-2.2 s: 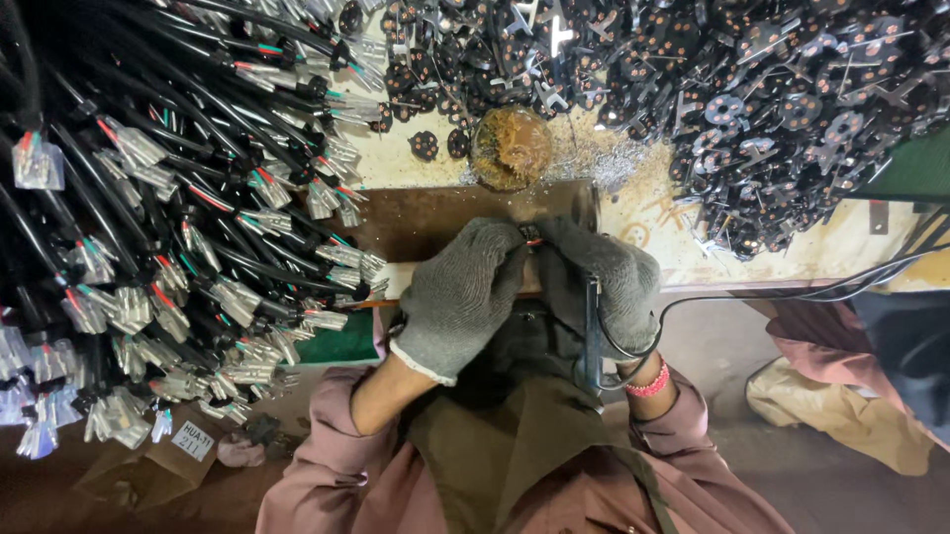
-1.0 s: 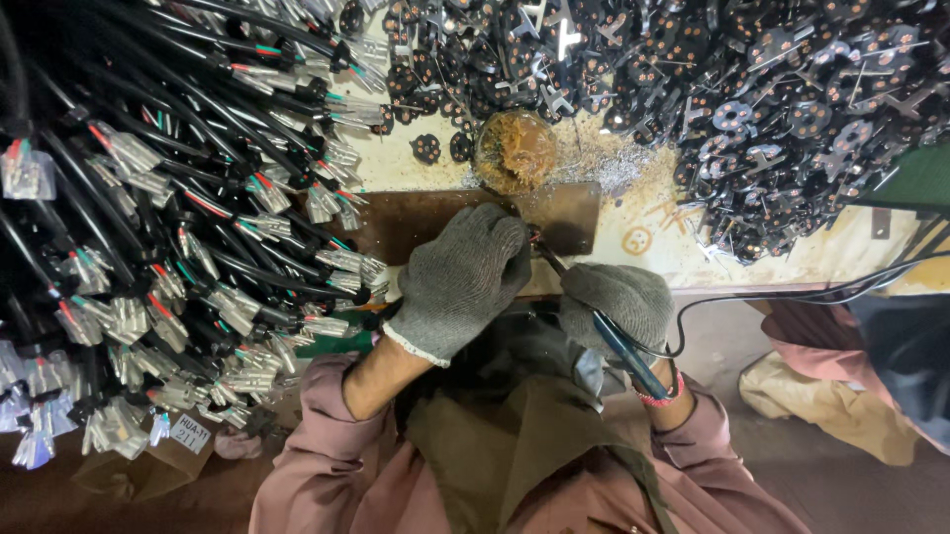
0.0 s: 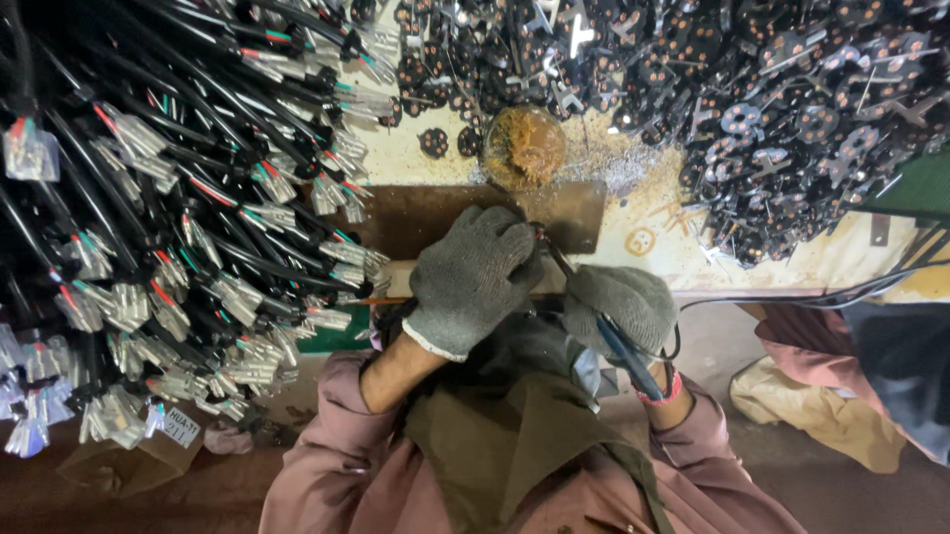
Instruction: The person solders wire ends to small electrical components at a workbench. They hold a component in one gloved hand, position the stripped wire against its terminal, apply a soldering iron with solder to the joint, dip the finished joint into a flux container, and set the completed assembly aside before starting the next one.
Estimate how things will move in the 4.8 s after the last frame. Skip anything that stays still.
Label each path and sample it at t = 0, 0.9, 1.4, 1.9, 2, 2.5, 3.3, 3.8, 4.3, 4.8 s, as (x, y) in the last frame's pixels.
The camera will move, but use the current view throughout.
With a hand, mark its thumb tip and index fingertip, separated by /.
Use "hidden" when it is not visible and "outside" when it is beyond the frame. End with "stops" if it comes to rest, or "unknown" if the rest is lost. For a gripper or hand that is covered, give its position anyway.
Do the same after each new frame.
soldering iron with blue handle: (603, 319) (599, 312) (595, 323) (596, 316) (595, 315) (703, 353) (680, 299) (641, 240) (607, 258) (574, 265)
black cable with round contact disc: (537, 233) (534, 228) (537, 236) (538, 226) (540, 224) (501, 230) (508, 223) stops
left hand: (535, 259)/(529, 243) (536, 265)/(527, 242) (536, 267)/(527, 249) (539, 260)/(525, 242) (538, 256)/(523, 242) (506, 247)/(505, 234) (503, 240)/(496, 233) stops
right hand: (565, 314)/(575, 284) (563, 305)/(576, 276) (564, 319)/(573, 286) (563, 303)/(569, 275) (564, 306)/(570, 273) (608, 304)/(616, 298) (630, 243)/(668, 234) (607, 196)/(613, 188) (565, 221)/(599, 204) (566, 259)/(562, 227)

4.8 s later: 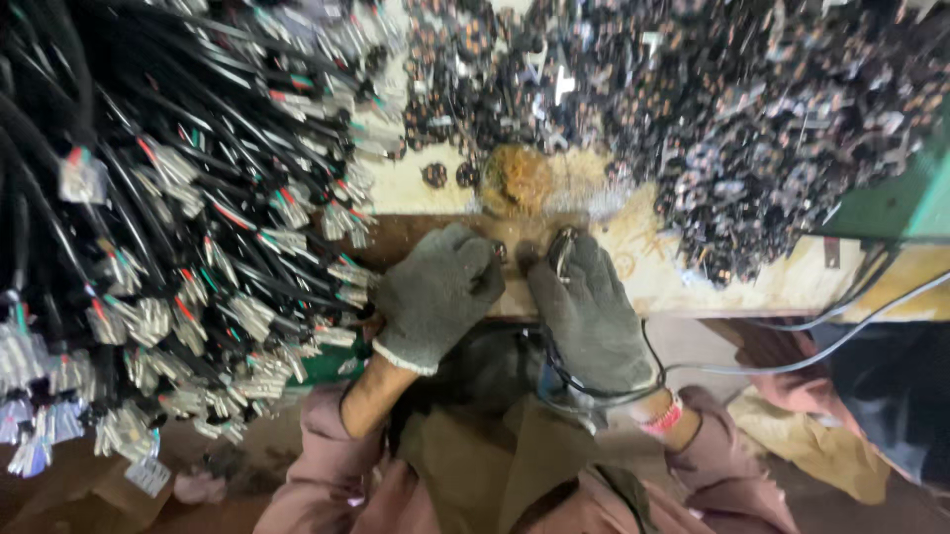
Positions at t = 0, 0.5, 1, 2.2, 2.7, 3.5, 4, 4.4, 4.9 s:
soldering iron with blue handle: (561, 289) (574, 320) (646, 285) (645, 323) (608, 305) (618, 312) (639, 310) (614, 297) (611, 344)
black cable with red and green leads: hidden hidden hidden (517, 289) (514, 293) (512, 323) (469, 275) (462, 268) (503, 267)
round black disc with copper contacts: (560, 236) (556, 238) hidden (559, 236) (559, 236) (559, 236) (559, 236) (553, 246) (528, 252)
left hand: (493, 264)/(483, 264) (509, 303)/(513, 275) (633, 285)/(643, 230) (511, 303)/(508, 294) (508, 306)/(509, 288) (515, 328)/(516, 314) (498, 272)/(488, 265) (487, 254)/(478, 243) (515, 273)/(507, 265)
right hand: (553, 283)/(549, 254) (565, 278)/(571, 252) (593, 256)/(603, 240) (581, 299)/(584, 284) (545, 304)/(555, 282) (544, 310)/(553, 289) (571, 263)/(589, 258) (559, 267)/(576, 246) (579, 315)/(584, 300)

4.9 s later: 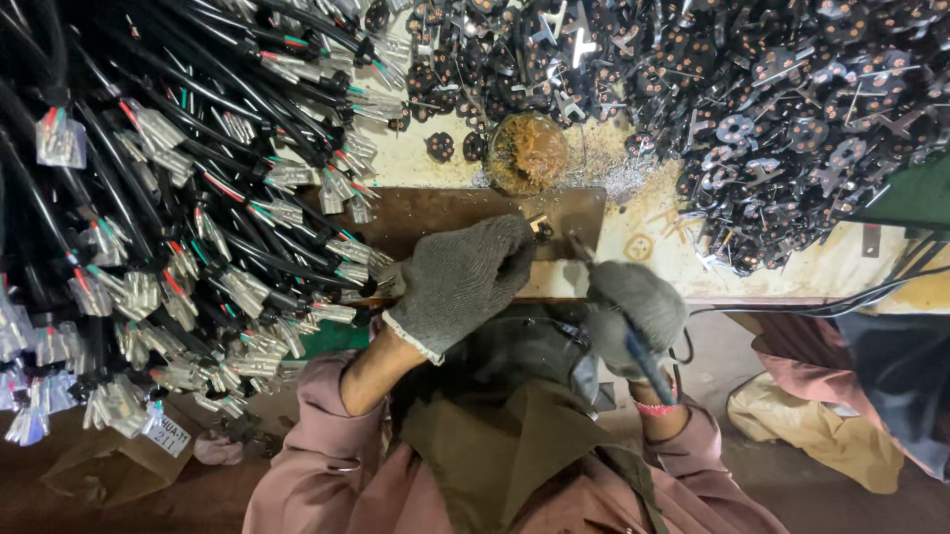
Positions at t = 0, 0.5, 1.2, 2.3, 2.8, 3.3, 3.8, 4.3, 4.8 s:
soldering iron with blue handle: (625, 329) (600, 330) (607, 321) (599, 324) (601, 324) (712, 341) (642, 295) (556, 317) (617, 306)
black cable with red and green leads: (514, 246) (520, 244) (528, 240) (526, 241) (529, 241) (507, 252) (526, 257) (519, 242) (528, 275)
round black disc with copper contacts: (542, 231) (542, 231) (542, 231) (542, 231) (540, 230) (523, 239) (542, 240) (538, 230) (535, 242)
left hand: (526, 253)/(518, 244) (530, 253)/(521, 243) (535, 253)/(529, 242) (533, 263)/(528, 247) (534, 264)/(529, 243) (517, 251)/(519, 237) (533, 258)/(530, 246) (534, 245)/(522, 236) (523, 290)/(533, 261)
right hand: (592, 298)/(598, 283) (564, 314)/(578, 285) (569, 305)/(583, 282) (559, 310)/(576, 282) (566, 303)/(579, 282) (690, 304)/(685, 277) (623, 281)/(633, 259) (539, 300)/(544, 280) (548, 281)/(562, 269)

